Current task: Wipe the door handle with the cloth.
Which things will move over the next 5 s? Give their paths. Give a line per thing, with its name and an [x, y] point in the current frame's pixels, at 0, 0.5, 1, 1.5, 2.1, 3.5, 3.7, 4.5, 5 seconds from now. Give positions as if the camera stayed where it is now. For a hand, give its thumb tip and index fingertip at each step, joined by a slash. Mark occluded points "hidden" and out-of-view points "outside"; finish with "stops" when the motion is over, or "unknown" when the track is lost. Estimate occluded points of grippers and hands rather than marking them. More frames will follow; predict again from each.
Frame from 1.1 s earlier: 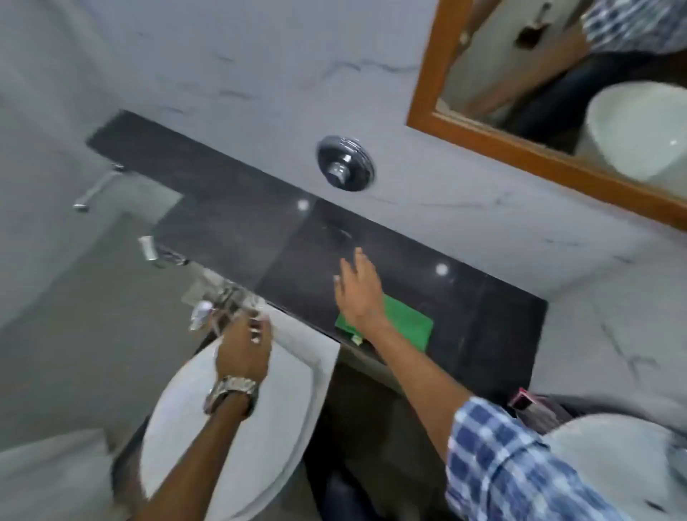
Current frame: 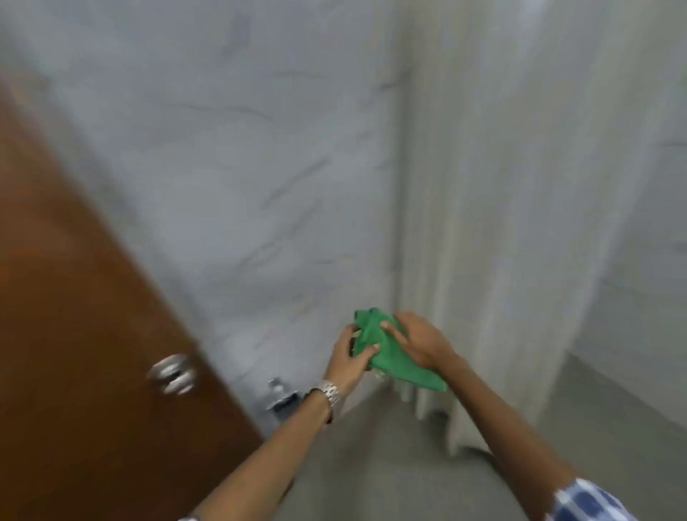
green cloth: [389, 350] [207, 371] [183, 408] [198, 403] [192, 401] [190, 401] [175, 410] [177, 388] [164, 409]
left hand: [376, 348]/[372, 330] [169, 345]/[161, 333] [37, 272]/[19, 214] stops
right hand: [385, 325]/[394, 329] [195, 339]/[191, 331] [168, 390]/[177, 370] [185, 380]/[173, 370] [172, 372]/[161, 367] [179, 362]/[173, 359] [161, 385]/[156, 384] [146, 413]/[154, 380] [147, 389]/[177, 362]

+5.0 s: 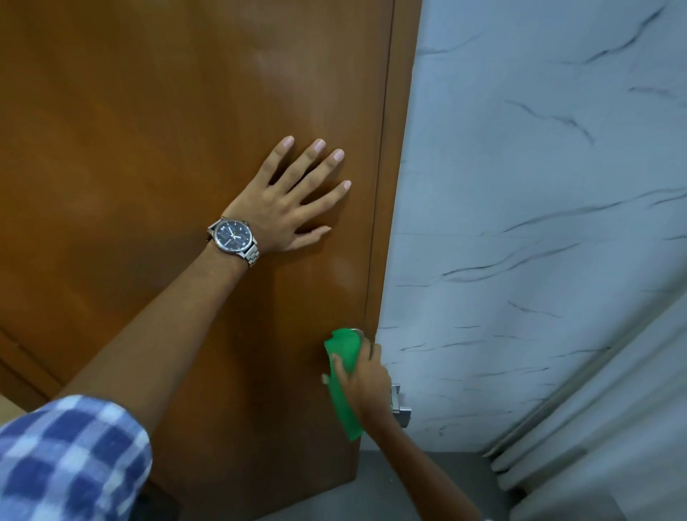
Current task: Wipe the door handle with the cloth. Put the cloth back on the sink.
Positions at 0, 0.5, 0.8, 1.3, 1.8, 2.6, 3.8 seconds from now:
green cloth: [342, 379] [367, 361] [337, 378] [362, 361] [341, 373] [460, 427] hidden
left hand: [329, 219]/[345, 168] [329, 219]/[345, 169] [330, 219]/[344, 169] [330, 218]/[344, 167] [329, 219]/[343, 169] [421, 342]/[389, 359] unknown
right hand: [336, 353]/[361, 339] [351, 371]/[346, 346] [343, 345]/[358, 348] [335, 369]/[339, 348] [333, 366]/[351, 345] [462, 393]/[465, 401] unknown

